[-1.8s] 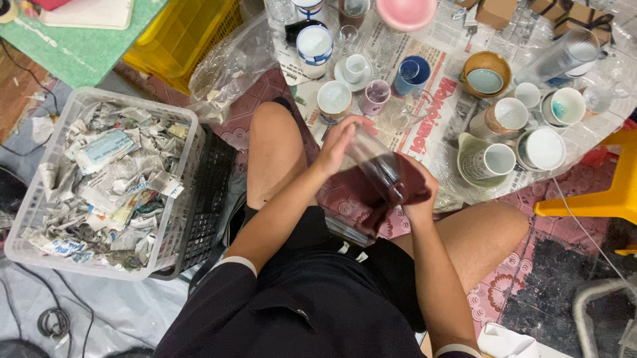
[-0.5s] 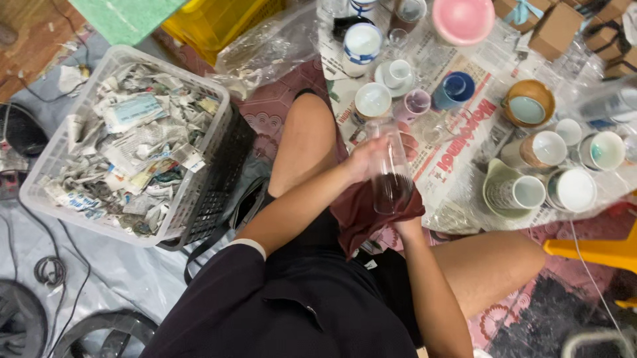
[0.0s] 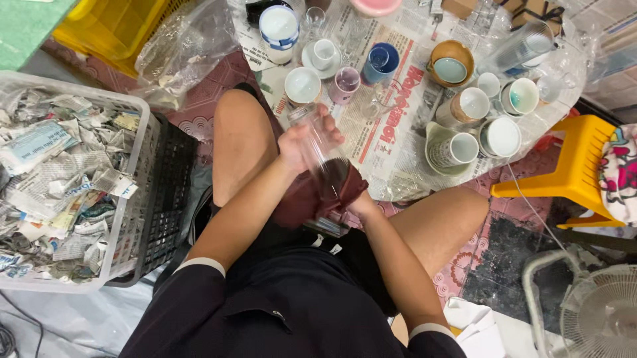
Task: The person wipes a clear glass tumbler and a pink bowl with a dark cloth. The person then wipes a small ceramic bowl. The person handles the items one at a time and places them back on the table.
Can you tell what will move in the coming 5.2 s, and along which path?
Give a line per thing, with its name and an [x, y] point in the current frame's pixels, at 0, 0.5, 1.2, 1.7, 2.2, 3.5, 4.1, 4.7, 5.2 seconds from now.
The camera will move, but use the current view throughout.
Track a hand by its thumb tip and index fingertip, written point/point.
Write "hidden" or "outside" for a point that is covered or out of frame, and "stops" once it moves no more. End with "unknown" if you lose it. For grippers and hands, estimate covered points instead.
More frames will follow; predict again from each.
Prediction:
tall clear ribbed tumbler: [320, 149] [330, 153] [333, 156] [318, 159] [328, 192] [325, 215] [330, 251] [314, 233] [326, 245]
dark maroon cloth: [320, 197] [347, 186] [334, 199] [379, 191] [336, 222] [334, 245] [328, 270] [337, 252] [343, 266]
left hand: [304, 127]/[325, 109] [317, 142]/[336, 129] [326, 150]/[344, 130] [291, 113]/[327, 125] [322, 172]/[341, 173] [317, 236]/[344, 208] [323, 268]/[340, 256] [299, 259]/[319, 240] [312, 270]/[330, 254]
right hand: [323, 183]/[322, 166] [334, 179]/[337, 161] [339, 178]/[340, 165] [380, 166]/[368, 153] [344, 249]/[319, 201] [324, 262]/[330, 222] [336, 271]/[328, 232] [326, 270]/[323, 234] [356, 269]/[337, 233]

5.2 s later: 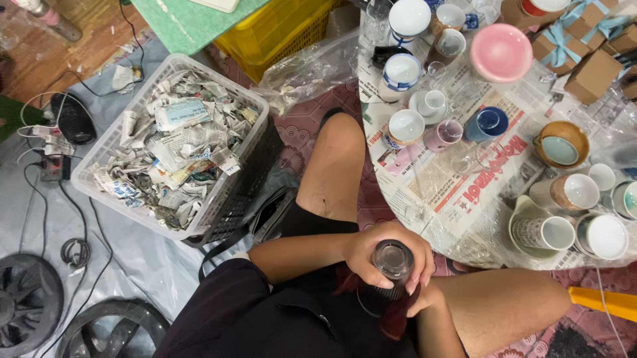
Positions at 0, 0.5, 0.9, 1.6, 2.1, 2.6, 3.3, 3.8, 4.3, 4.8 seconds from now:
tall clear ribbed tumbler: [387, 273] [400, 262] [365, 272] [380, 231] [402, 243] [428, 260] [614, 131] outside outside outside
dark maroon cloth: [388, 303] [425, 251] [368, 311] [401, 251] [413, 268] [435, 260] [534, 260] [504, 244] [509, 240] [504, 240]
left hand: [386, 288]/[408, 279] [408, 287]/[420, 263] [354, 283]/[380, 277] [383, 254]/[396, 235] [373, 215]/[402, 203] [401, 269]/[423, 247] [570, 155]/[586, 120] outside [622, 147]/outside [617, 145]/outside
right hand: [401, 312]/[391, 269] [385, 282]/[393, 250] [387, 319]/[375, 275] [364, 265]/[392, 227] [388, 256]/[405, 235] [430, 275]/[434, 255] [565, 250]/[560, 232] [509, 243]/[506, 222] [506, 237]/[509, 219] [500, 238]/[515, 223]

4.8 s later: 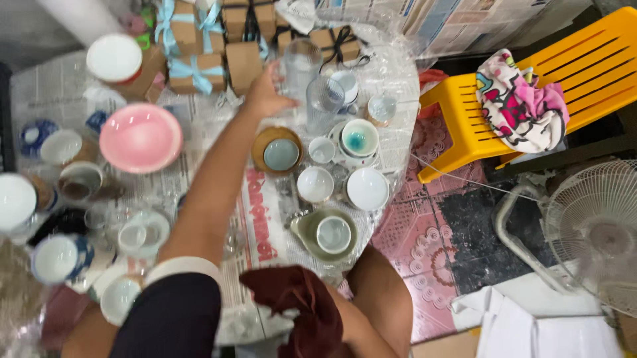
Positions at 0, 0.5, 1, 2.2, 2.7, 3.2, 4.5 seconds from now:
dark maroon cloth: [299, 306] [276, 332] outside [288, 269] [208, 334] [220, 315] [253, 328]
clear glass with red logo: [222, 250] [222, 250] [222, 250] [224, 246] [217, 304] [209, 296] [229, 311]
left hand: [299, 102]/[280, 62] [229, 324]/[219, 310] outside [225, 264]/[211, 263] [212, 318]/[212, 311] [192, 334]/[184, 321] [148, 352]/[202, 307]
right hand: [291, 316]/[296, 271] outside/[251, 316] outside/[240, 349] [318, 262]/[296, 243] [228, 337]/[217, 306] [240, 316]/[226, 304] [258, 338]/[248, 321]

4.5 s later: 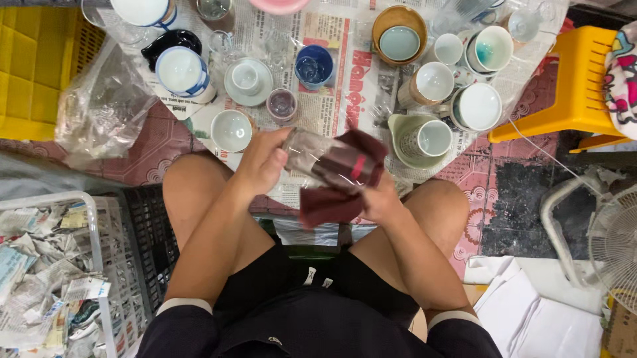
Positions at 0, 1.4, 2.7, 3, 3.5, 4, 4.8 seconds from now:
dark maroon cloth: [343, 184] [385, 162] [323, 162] [335, 157] [334, 178] [354, 163] [363, 163]
clear glass with red logo: [326, 161] [338, 179] [309, 141] [316, 132] [339, 144] [321, 157] [336, 161]
left hand: [285, 154]/[311, 145] [337, 204]/[348, 160] [325, 164]/[306, 111] [310, 151]/[314, 114] [326, 171]/[322, 123] [316, 181]/[309, 129] [318, 144]/[334, 153]
right hand: [343, 194]/[343, 175] [360, 178]/[383, 144] [309, 197]/[333, 130] [327, 182]/[350, 128] [343, 182]/[347, 150] [364, 151]/[354, 134] [356, 184]/[381, 146]

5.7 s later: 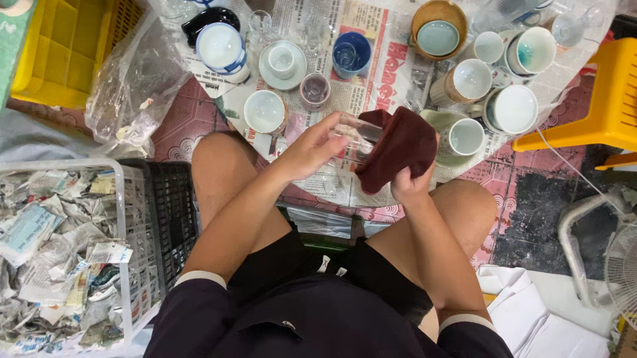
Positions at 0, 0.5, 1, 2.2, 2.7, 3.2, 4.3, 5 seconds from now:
dark maroon cloth: [398, 149] [413, 143] [411, 142] [375, 150] [356, 159] [348, 184] [340, 181] [356, 179]
clear glass with red logo: [360, 139] [366, 138] [366, 138] [345, 127] [354, 149] [348, 155] [341, 153] [347, 155]
left hand: [349, 141]/[358, 124] [353, 160]/[359, 116] [351, 169]/[351, 111] [339, 139]/[344, 127] [363, 176]/[350, 142] [352, 170]/[336, 153] [344, 168]/[330, 150] [348, 172]/[332, 154]
right hand: [401, 160]/[416, 128] [435, 145]/[430, 127] [431, 144]/[434, 128] [376, 163]/[396, 131] [339, 173]/[369, 130] [338, 181]/[347, 151] [350, 165]/[342, 156] [371, 152]/[352, 149]

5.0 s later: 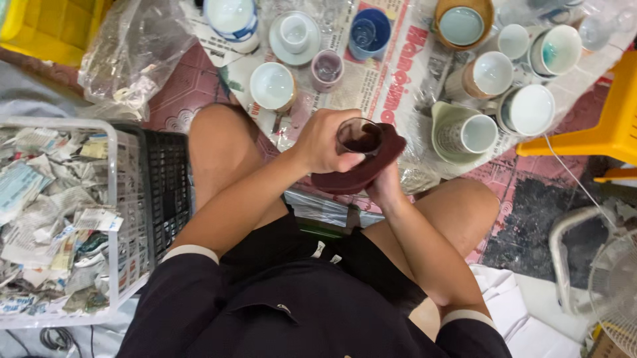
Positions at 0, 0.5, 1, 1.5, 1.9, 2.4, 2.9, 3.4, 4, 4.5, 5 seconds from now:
dark maroon cloth: [363, 167] [378, 177] [352, 176] [377, 177] [408, 154] [400, 161] [383, 133] [396, 151] [411, 165] [372, 150] [399, 157]
clear glass with red logo: [358, 141] [359, 155] [347, 146] [351, 152] [358, 128] [366, 140] [347, 144] [353, 129] [371, 133] [366, 117] [361, 123]
left hand: [361, 158]/[345, 138] [360, 173]/[350, 144] [342, 157]/[340, 136] [351, 181]/[370, 127] [358, 130]/[344, 124] [357, 163]/[368, 111] [351, 126]/[354, 125] [344, 130]/[353, 110] [353, 152]/[360, 117] [352, 119]/[352, 107] [345, 138]/[353, 106]
right hand: [381, 140]/[362, 135] [347, 169]/[343, 145] [366, 147]/[340, 144] [388, 131]/[362, 132] [374, 165]/[394, 141] [413, 133]/[400, 120] [382, 157]/[395, 149] [388, 147]/[398, 129] [387, 147]/[400, 124] [366, 148]/[395, 115] [383, 142]/[409, 122]

